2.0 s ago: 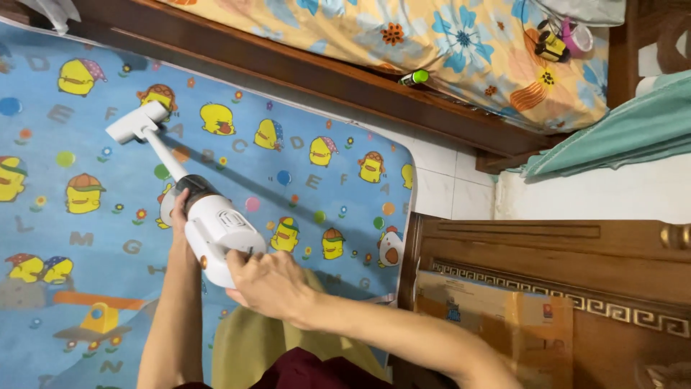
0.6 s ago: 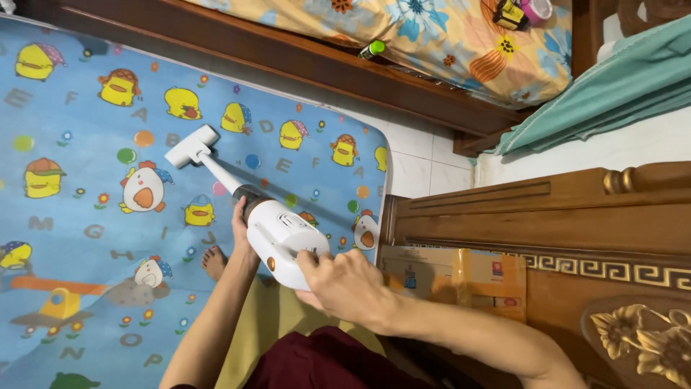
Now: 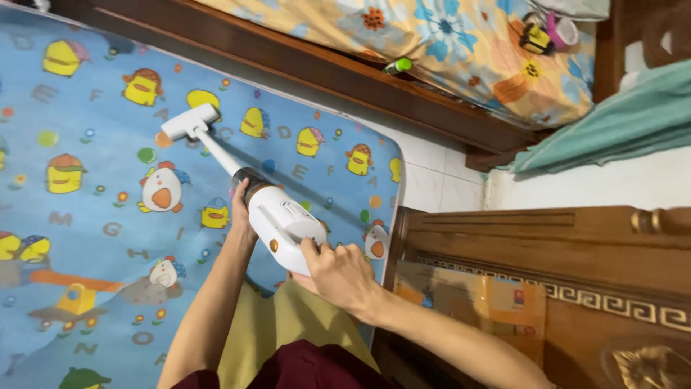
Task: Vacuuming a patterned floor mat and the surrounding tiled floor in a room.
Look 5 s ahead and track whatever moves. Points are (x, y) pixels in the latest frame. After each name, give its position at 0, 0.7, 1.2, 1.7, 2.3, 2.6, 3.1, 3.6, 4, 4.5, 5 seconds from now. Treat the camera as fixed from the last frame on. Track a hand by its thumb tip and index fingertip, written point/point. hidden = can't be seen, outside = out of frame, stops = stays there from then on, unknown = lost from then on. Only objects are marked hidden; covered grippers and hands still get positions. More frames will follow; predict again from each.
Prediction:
white stick vacuum cleaner: (266, 201) (215, 161) (261, 209) (277, 279) (226, 237) (205, 235) (292, 293) (292, 310) (245, 280) (156, 225) (234, 302)
left hand: (246, 178)/(269, 180) (208, 133)/(227, 143) (259, 170)/(277, 182) (263, 235)/(286, 238) (218, 201)/(239, 206) (200, 197)/(221, 204) (280, 248)/(302, 251) (277, 263)/(300, 265) (237, 239)/(258, 242) (158, 189)/(182, 196) (236, 257)/(260, 267)
right hand: (296, 276)/(313, 251) (228, 214)/(246, 192) (287, 261)/(310, 245) (309, 366)/(326, 337) (251, 320)/(266, 293) (220, 313)/(238, 286) (332, 378)/(343, 337) outside/(350, 377) (281, 372)/(292, 341) (160, 307)/(182, 280) outside/(262, 362)

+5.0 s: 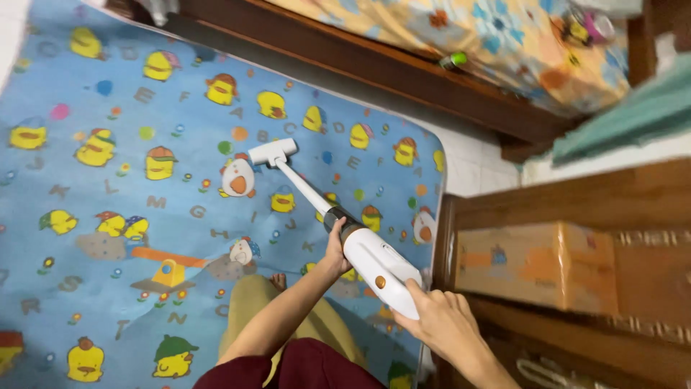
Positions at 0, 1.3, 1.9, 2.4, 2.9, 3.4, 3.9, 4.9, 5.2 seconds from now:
white stick vacuum cleaner: (360, 244) (383, 225) (381, 190) (384, 230) (428, 333) (417, 325) (427, 245) (456, 318) (454, 312)
left hand: (344, 216)/(362, 226) (373, 198)/(380, 210) (372, 169)/(377, 181) (373, 206)/(378, 215) (414, 296)/(423, 312) (410, 291)/(414, 303) (419, 221)/(420, 231) (446, 286)/(452, 302) (448, 282)/(454, 298)
right hand: (395, 316)/(406, 278) (395, 282)/(416, 276) (391, 232)/(410, 231) (392, 288)/(413, 272) outside outside (435, 296)/(452, 291) (474, 388)/(491, 379) (464, 381)/(479, 379)

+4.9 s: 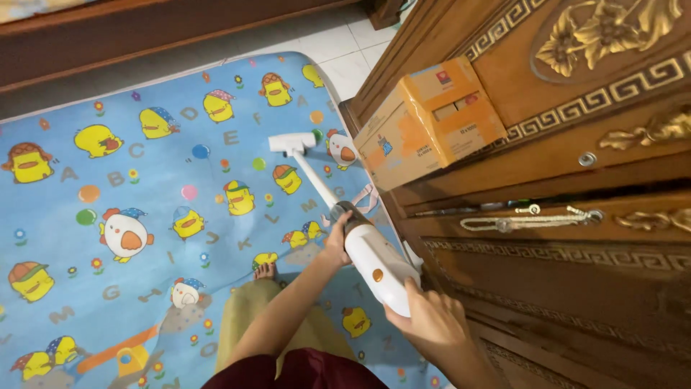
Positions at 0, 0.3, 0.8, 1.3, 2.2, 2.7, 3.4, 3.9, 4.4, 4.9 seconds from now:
white stick vacuum cleaner: (361, 240) (359, 234) (339, 168) (329, 131) (331, 144) (323, 131) (329, 148) (324, 125) (336, 193) (320, 134)
left hand: (349, 210)/(366, 218) (350, 204)/(367, 213) (333, 147)/(344, 157) (324, 114)/(334, 123) (327, 127)/(339, 135) (319, 113)/(331, 123) (328, 130)/(339, 141) (323, 108)/(334, 116) (323, 168)/(342, 178) (311, 117)/(326, 124)
right hand: (385, 308)/(405, 283) (382, 302)/(398, 287) (353, 216)/(370, 208) (340, 169)/(355, 163) (346, 186)/(362, 175) (333, 172)/(350, 166) (336, 196)/(357, 180) (332, 158)/(349, 155) (365, 261)/(376, 232) (340, 173)/(357, 166)

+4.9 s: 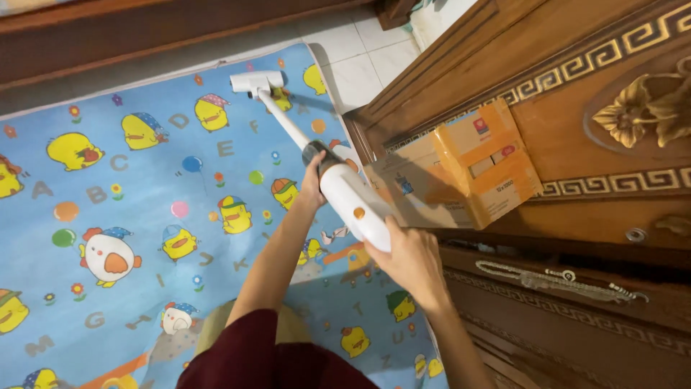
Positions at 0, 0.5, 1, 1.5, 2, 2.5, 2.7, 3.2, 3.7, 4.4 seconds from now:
white stick vacuum cleaner: (337, 180) (331, 203) (362, 241) (317, 189) (301, 196) (386, 287) (435, 324) (455, 311) (372, 260) (414, 300)
left hand: (324, 151)/(339, 157) (318, 171)/(334, 179) (335, 207)/(352, 208) (297, 158)/(313, 162) (284, 163)/(299, 170) (353, 244)/(374, 243) (393, 278)/(413, 273) (414, 271)/(426, 266) (343, 225)/(358, 221) (380, 264)/(399, 256)
right hand: (365, 243)/(384, 232) (358, 273)/(373, 258) (415, 319)/(426, 293) (352, 252)/(367, 230) (330, 263)/(343, 240) (448, 372)/(455, 345) outside/(514, 379) (550, 383)/(547, 352) (436, 323)/(437, 297) (496, 379)/(489, 344)

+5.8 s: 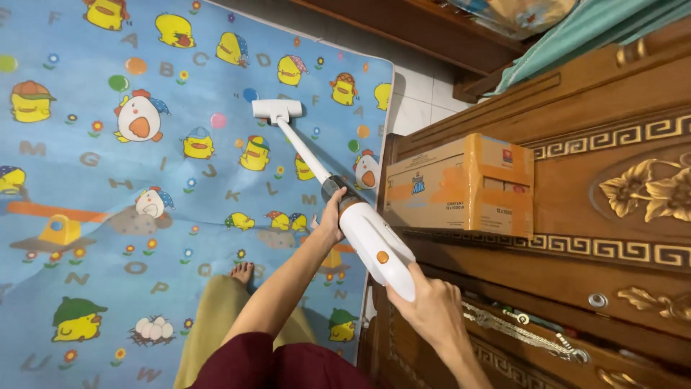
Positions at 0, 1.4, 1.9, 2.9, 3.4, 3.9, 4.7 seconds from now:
white stick vacuum cleaner: (355, 218) (405, 309) (346, 248) (374, 286) (380, 304) (370, 320) (394, 325)
left hand: (345, 186)/(360, 195) (384, 273)/(378, 277) (334, 212)/(349, 221) (358, 250)/(376, 257) (363, 262)/(378, 270) (354, 278)/(372, 285) (362, 288)/(384, 288)
right hand: (391, 287)/(404, 263) outside/(479, 378) (373, 324)/(386, 303) (420, 378)/(430, 343) outside/(448, 378) outside/(423, 384) outside/(472, 388)

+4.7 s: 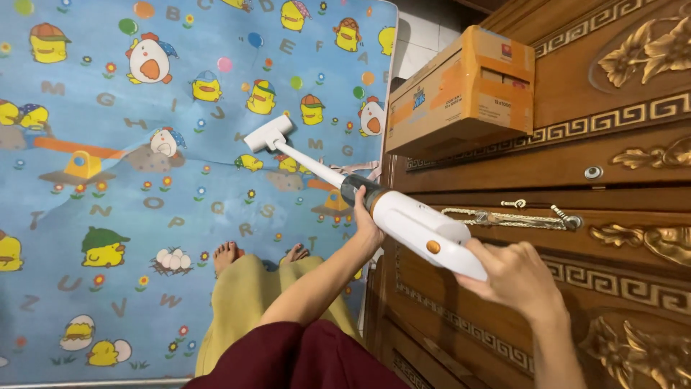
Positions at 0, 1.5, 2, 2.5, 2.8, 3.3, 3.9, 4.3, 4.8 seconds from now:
white stick vacuum cleaner: (391, 209) (326, 244) (335, 274) (362, 286) (371, 272) (404, 312) (406, 300) (391, 278) (414, 314)
left hand: (362, 185)/(383, 187) (318, 209)/(337, 220) (332, 237)/(350, 253) (364, 250)/(368, 260) (374, 238)/(380, 250) (403, 276)/(413, 294) (406, 264)/(387, 272) (394, 243)/(390, 253) (410, 276)/(395, 284)
right hand: (462, 276)/(463, 245) (353, 336)/(374, 312) (351, 374)/(382, 338) (374, 386)/(409, 365) (377, 360)/(412, 344) outside outside (399, 364)/(425, 355) outside

